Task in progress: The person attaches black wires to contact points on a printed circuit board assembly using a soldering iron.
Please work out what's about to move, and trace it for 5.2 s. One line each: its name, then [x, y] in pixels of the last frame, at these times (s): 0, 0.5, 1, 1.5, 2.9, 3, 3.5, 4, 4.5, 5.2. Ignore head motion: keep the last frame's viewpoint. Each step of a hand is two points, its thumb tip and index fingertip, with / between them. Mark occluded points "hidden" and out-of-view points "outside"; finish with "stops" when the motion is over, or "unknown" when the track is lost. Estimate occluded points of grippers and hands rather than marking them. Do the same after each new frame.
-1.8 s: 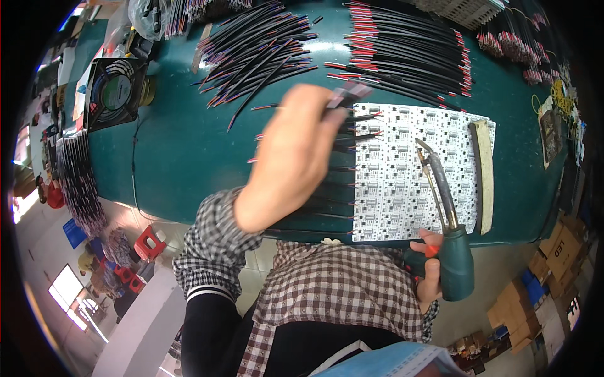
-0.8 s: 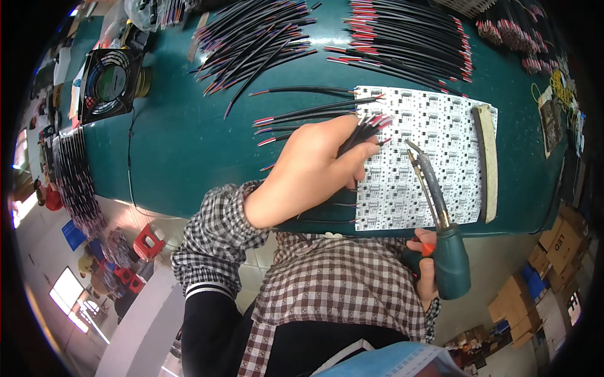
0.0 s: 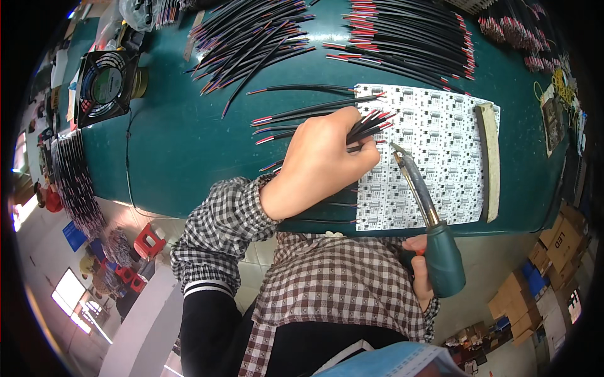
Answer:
green-handled soldering gun: [439, 233] [434, 232] [442, 233] [439, 230] [440, 227] [440, 227] [438, 223] [444, 227] [454, 236] [440, 225]
handful of black wires: [360, 129] [360, 129] [361, 130] [362, 131] [363, 135] [364, 133] [365, 130] [365, 130] [357, 165] [363, 162]
left hand: [368, 142]/[352, 140] [368, 143]/[354, 138] [366, 143]/[354, 135] [367, 142]/[354, 136] [370, 141]/[354, 137] [372, 140]/[353, 136] [373, 139]/[356, 134] [373, 139]/[355, 132] [356, 166]/[365, 150] [343, 158]/[380, 139]
right hand: [405, 257]/[413, 242] [400, 256]/[410, 242] [407, 260]/[415, 239] [405, 253]/[414, 237] [407, 253]/[418, 229] [407, 251]/[416, 230] [407, 247]/[415, 229] [411, 253]/[421, 226] [428, 262]/[433, 229] [405, 251]/[421, 226]

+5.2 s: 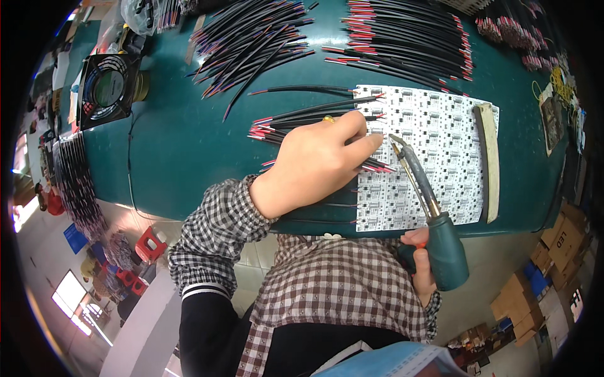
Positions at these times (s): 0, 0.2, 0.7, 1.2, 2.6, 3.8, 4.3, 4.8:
green-handled soldering gun: [441, 225] [439, 223] [439, 222] [440, 224] [449, 235] [436, 242] stops
handful of black wires: [363, 163] [368, 168] [370, 169] [370, 167] [353, 146] stops
left hand: [344, 159]/[379, 140] [343, 158]/[377, 138] [343, 163]/[378, 139] [343, 167]/[378, 139] [366, 155]/[355, 143] [365, 157]/[354, 152] stops
right hand: [406, 252]/[422, 227] [406, 250]/[421, 228] [404, 248]/[417, 230] [406, 251]/[419, 229] [422, 261]/[426, 228] [403, 266]/[416, 244] stops

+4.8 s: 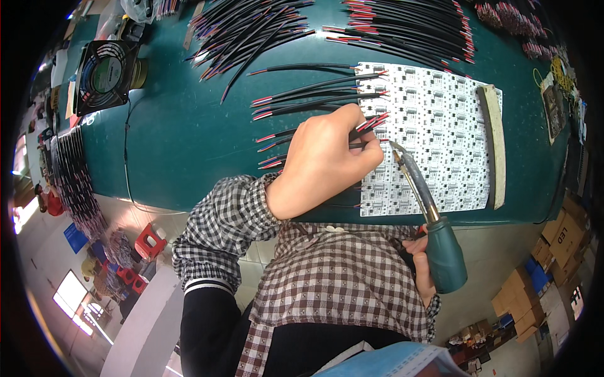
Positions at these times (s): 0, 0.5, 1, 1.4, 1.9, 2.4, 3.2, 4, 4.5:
green-handled soldering gun: [439, 230] [446, 232] [443, 231] [442, 229] [445, 233] [447, 230] [438, 226] [457, 232] [448, 235]
handful of black wires: [359, 130] [360, 131] [361, 132] [361, 133] [361, 134] [366, 143] [369, 140] [354, 142] [360, 148]
left hand: [367, 141]/[356, 134] [368, 141]/[357, 135] [368, 137]/[355, 136] [367, 136]/[355, 136] [366, 137]/[354, 136] [374, 145]/[363, 139] [376, 143]/[362, 136] [346, 145]/[366, 130] [368, 152]/[362, 141]
right hand: [407, 256]/[420, 231] [411, 263]/[422, 236] [411, 257]/[423, 230] [410, 256]/[422, 229] [413, 256]/[425, 230] [414, 255]/[427, 225] [402, 252]/[415, 231] [425, 259]/[439, 223] [416, 259]/[439, 220]

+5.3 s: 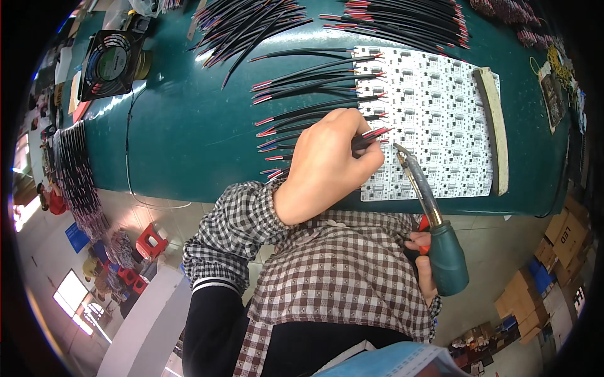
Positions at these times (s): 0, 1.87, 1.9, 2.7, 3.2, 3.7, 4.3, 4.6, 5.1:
handful of black wires: [362, 139] [366, 144] [366, 145] [366, 148] [367, 153] [365, 147] [366, 147] [352, 122] [364, 143]
left hand: [368, 144]/[355, 140] [372, 146]/[360, 141] [372, 146]/[360, 141] [373, 152]/[364, 141] [377, 153]/[366, 145] [375, 149]/[363, 140] [375, 148]/[364, 137] [353, 133]/[357, 123] [376, 152]/[366, 144]
right hand: [411, 259]/[420, 235] [409, 252]/[416, 236] [408, 252]/[416, 237] [412, 254]/[427, 223] [413, 254]/[422, 230] [409, 248]/[419, 227] [414, 255]/[426, 226] [424, 256]/[434, 221] [422, 256]/[442, 219]

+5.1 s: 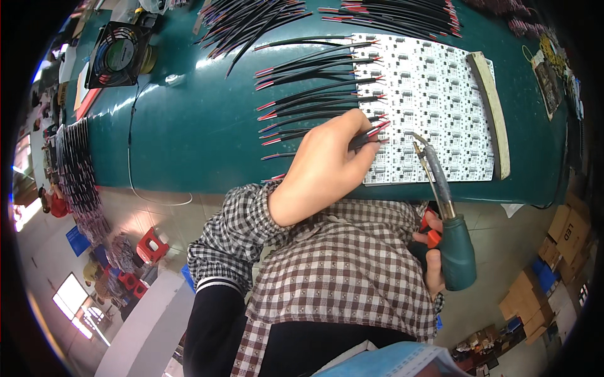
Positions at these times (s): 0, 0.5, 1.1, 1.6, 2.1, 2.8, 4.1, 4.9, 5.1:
handful of black wires: [361, 138] [361, 139] [363, 133] [364, 132] [365, 132] [367, 131] [373, 135] stops
right hand: [425, 253]/[443, 216] [423, 255]/[434, 223] [416, 254]/[424, 236] [413, 253]/[421, 236] [417, 252]/[426, 228] [418, 250]/[424, 231] [418, 256]/[431, 226] [419, 248]/[424, 230] [417, 248]/[423, 231]

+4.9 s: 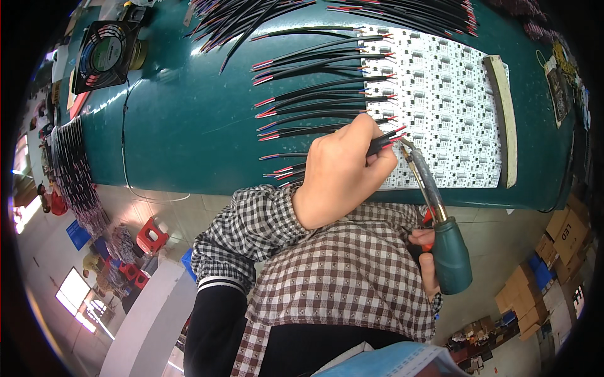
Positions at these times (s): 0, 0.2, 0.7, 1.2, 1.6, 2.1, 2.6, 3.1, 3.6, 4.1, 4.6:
green-handled soldering gun: [446, 230] [446, 230] [450, 233] [461, 236] [455, 229] [446, 231] [445, 230] [445, 231] [449, 232] [447, 230] [452, 234]
handful of black wires: [377, 144] [377, 143] [377, 140] [369, 151] [369, 125] [368, 127] [371, 128] [372, 130] [373, 137] stops
white circuit board panel: [437, 108] [437, 108] [437, 108] [437, 108] [437, 91] stops
left hand: [382, 143]/[372, 141] [383, 144]/[373, 140] [383, 141]/[372, 139] [355, 149]/[382, 132] [375, 143]/[365, 132] [373, 146]/[358, 137] [376, 148]/[365, 136] [376, 147]/[363, 137] [373, 148]/[364, 141] unknown
right hand: [417, 254]/[423, 233] [415, 253]/[421, 234] [419, 259]/[428, 229] [435, 262]/[440, 227] [431, 255]/[436, 221] [414, 258]/[426, 230] [413, 256]/[425, 229] [408, 256]/[423, 232] [418, 258]/[430, 229] [414, 254]/[427, 230] [422, 256]/[434, 226]

